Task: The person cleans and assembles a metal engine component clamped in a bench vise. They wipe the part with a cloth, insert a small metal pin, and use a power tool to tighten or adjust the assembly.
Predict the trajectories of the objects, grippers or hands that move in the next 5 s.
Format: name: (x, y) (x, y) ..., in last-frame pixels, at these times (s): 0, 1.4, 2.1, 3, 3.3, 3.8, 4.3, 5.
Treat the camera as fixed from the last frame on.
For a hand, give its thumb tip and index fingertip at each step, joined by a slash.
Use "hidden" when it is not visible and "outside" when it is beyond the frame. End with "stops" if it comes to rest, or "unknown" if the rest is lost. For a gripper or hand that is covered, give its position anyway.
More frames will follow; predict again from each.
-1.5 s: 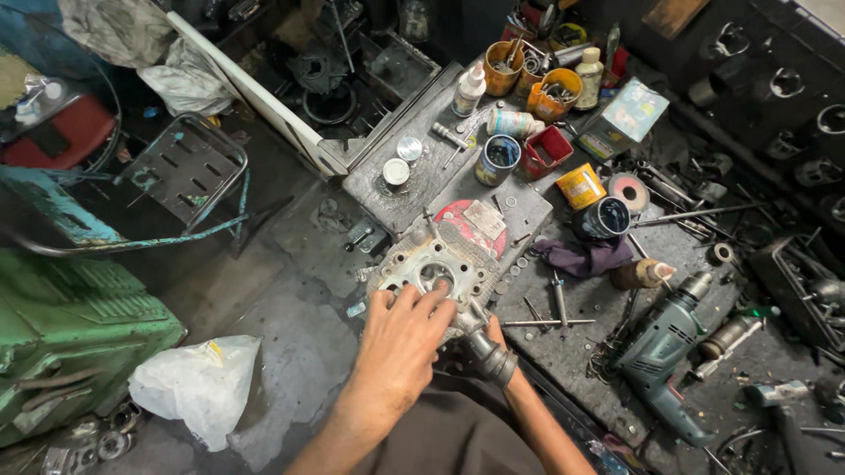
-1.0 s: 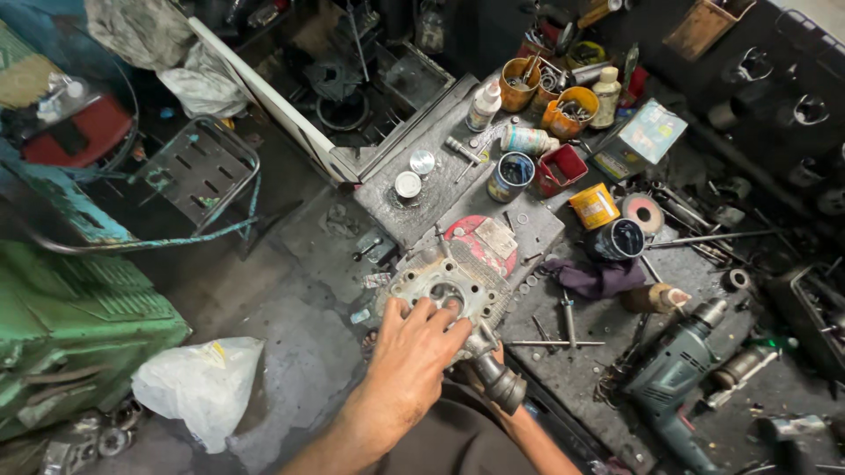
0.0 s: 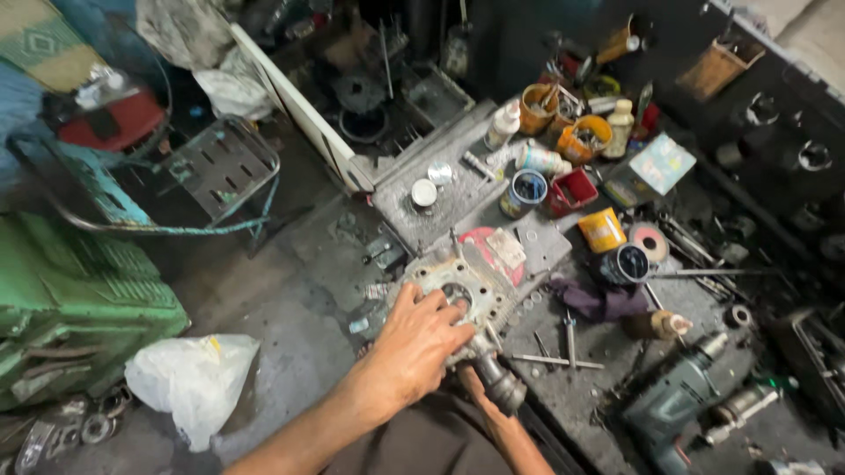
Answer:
left hand: (442, 358)/(462, 342) (445, 376)/(468, 346) (446, 384)/(461, 331) (480, 335)/(489, 322) (483, 354)/(487, 338) (481, 360)/(486, 344) (491, 342)/(496, 324) (478, 361)/(483, 344)
right hand: (462, 364)/(462, 351) (467, 369)/(476, 352) (475, 354)/(473, 335) (475, 320)/(523, 302) (489, 299)/(539, 283) (499, 303)/(552, 292) (480, 315)/(533, 296) (475, 315)/(527, 289)

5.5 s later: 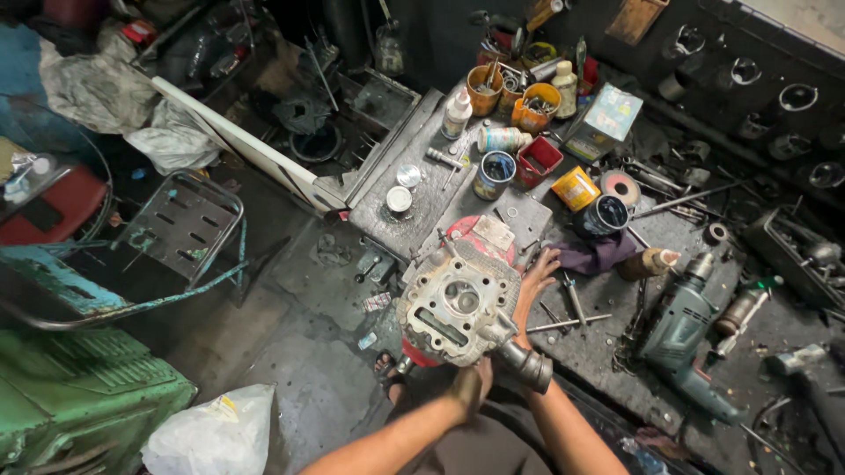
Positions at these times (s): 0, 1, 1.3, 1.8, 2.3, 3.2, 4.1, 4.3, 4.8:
left hand: (493, 343)/(492, 324) (498, 314)/(502, 294) (484, 348)/(485, 329) (483, 343)/(478, 320) (492, 343)/(497, 306) (495, 326)/(489, 296) (501, 302)/(505, 291) (490, 334)/(498, 325) (486, 347)/(492, 335)
right hand: (488, 285)/(548, 258) (473, 323)/(525, 285) (490, 270)/(544, 248) (481, 282)/(533, 258) (485, 302)/(518, 277) (488, 299)/(528, 278) (469, 316)/(526, 288) (480, 287)/(537, 257) (485, 277)/(550, 252)

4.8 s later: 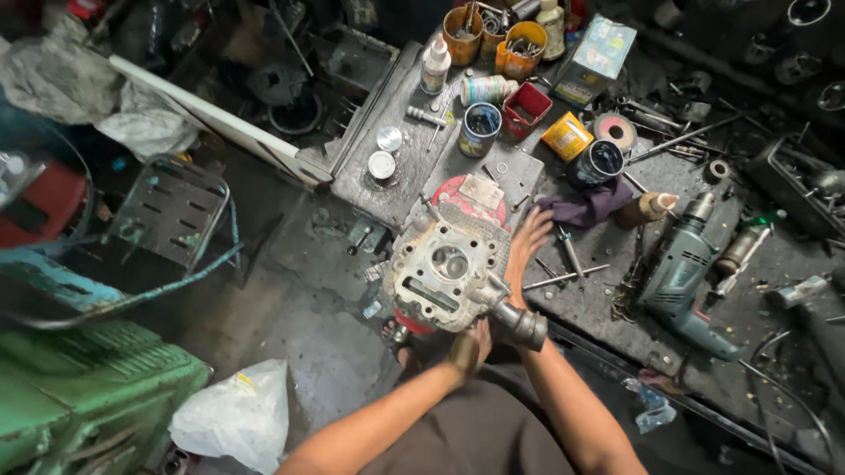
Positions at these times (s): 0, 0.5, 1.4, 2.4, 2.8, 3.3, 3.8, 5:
left hand: (485, 308)/(491, 295) (496, 309)/(501, 295) (486, 307)/(497, 296) (486, 277)/(499, 263) (484, 293)/(497, 280) (480, 283)/(495, 269) (483, 264)/(502, 248) (486, 292)/(501, 276)
right hand: (478, 238)/(544, 206) (493, 235)/(537, 205) (480, 235)/(542, 205) (480, 249)/(525, 218) (496, 237)/(537, 210) (484, 250)/(526, 220) (462, 268)/(515, 228) (476, 241)/(529, 206)

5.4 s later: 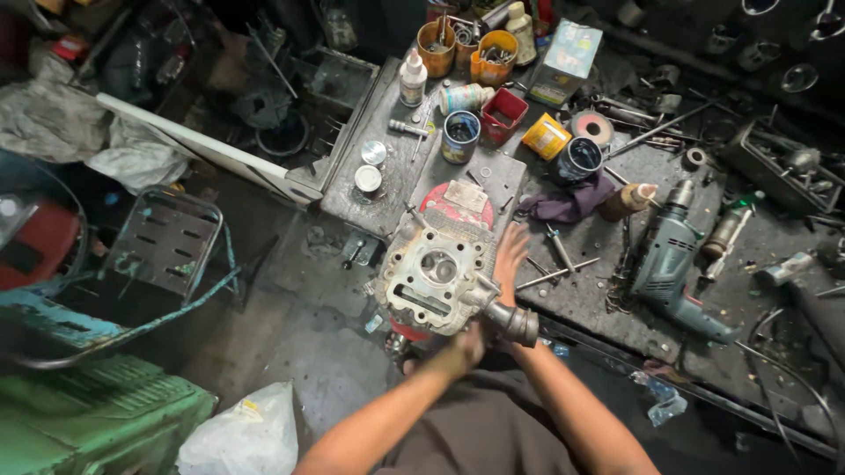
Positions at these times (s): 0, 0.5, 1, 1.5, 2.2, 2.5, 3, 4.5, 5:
grey-green electric drill: (665, 260) (665, 260) (665, 260) (665, 260) (665, 260) (665, 260) (665, 260) (653, 243) (603, 348)
metal engine cylinder head: (434, 274) (434, 274) (434, 274) (434, 274) (434, 274) (431, 271) (416, 263) stops
left hand: (478, 297)/(493, 279) (478, 303)/(494, 287) (475, 303)/(493, 291) (475, 316)/(492, 307) (455, 349)/(470, 354) (462, 348)/(475, 355) (455, 344)/(459, 330) (515, 331)/(521, 322) (583, 307)/(569, 299)
right hand: (465, 257)/(516, 221) (460, 249)/(514, 208) (478, 231)/(524, 200) (493, 229)/(522, 203) (495, 320)/(494, 306) (497, 328)/(490, 311) (478, 320)/(476, 318) (620, 241)/(675, 215) (597, 367)/(613, 310)

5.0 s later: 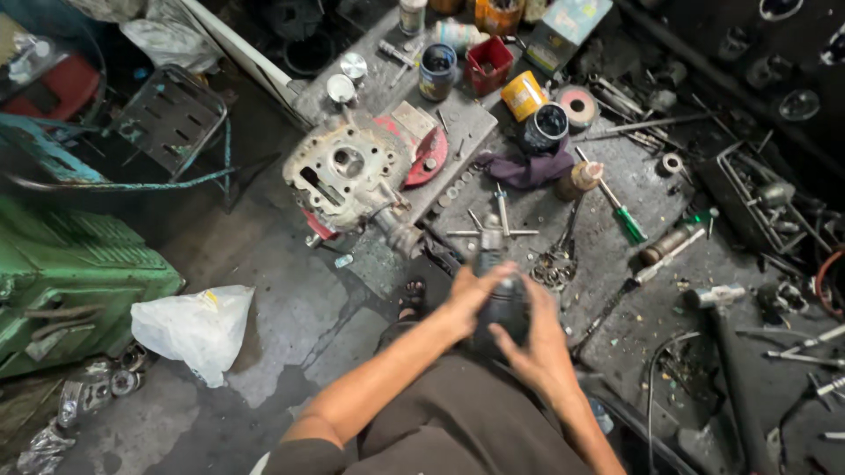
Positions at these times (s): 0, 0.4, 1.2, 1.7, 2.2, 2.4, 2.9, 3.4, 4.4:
grey-green electric drill: (502, 303) (452, 317) (457, 300) (451, 298) (450, 295) (450, 294) (445, 296) stops
left hand: (508, 272)/(504, 266) (457, 309)/(457, 286) (412, 239)/(397, 220) (422, 242)/(417, 240) (419, 242)/(408, 235) (416, 242)/(407, 236) (445, 257)/(435, 238) (451, 253)/(443, 251) (446, 245)/(443, 247)
right hand: (497, 326)/(531, 279) (470, 350)/(454, 327) (465, 332)/(459, 311) (462, 327)/(457, 312) (465, 325)/(459, 313) (463, 327)/(461, 314) (456, 323)/(452, 311) (439, 318)/(453, 297) (459, 320)/(448, 294)

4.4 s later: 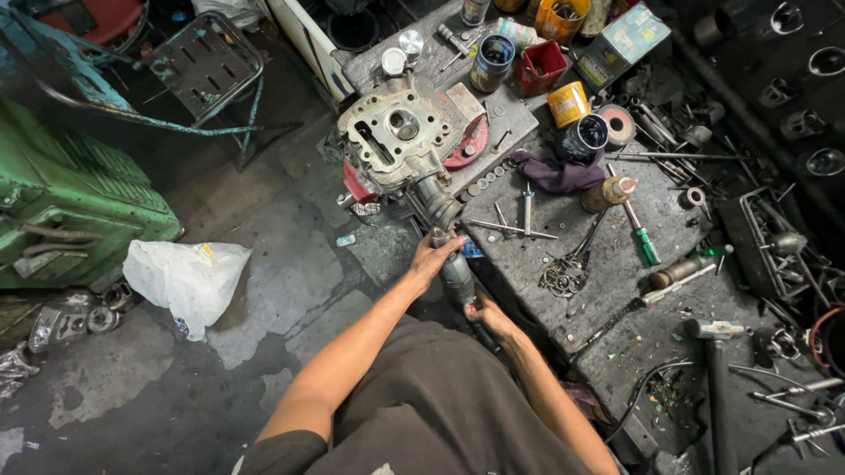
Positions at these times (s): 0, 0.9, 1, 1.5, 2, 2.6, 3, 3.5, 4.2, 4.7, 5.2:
left hand: (467, 234)/(462, 236) (458, 207)/(462, 217) (459, 208)/(462, 217) (461, 199)/(462, 200) (442, 171)/(448, 171) (440, 181)/(446, 176) (426, 178)/(435, 168) (424, 182)/(430, 169) (427, 185)/(436, 178) stops
right hand: (462, 312)/(453, 286) (462, 309)/(458, 290) (461, 306)/(458, 292) (457, 302)/(452, 313) (452, 309)/(461, 309) (453, 308)/(463, 308) (454, 308)/(459, 306) (456, 311)/(461, 309) (453, 314)/(458, 309) (458, 315)/(466, 288) (456, 314)/(458, 292)

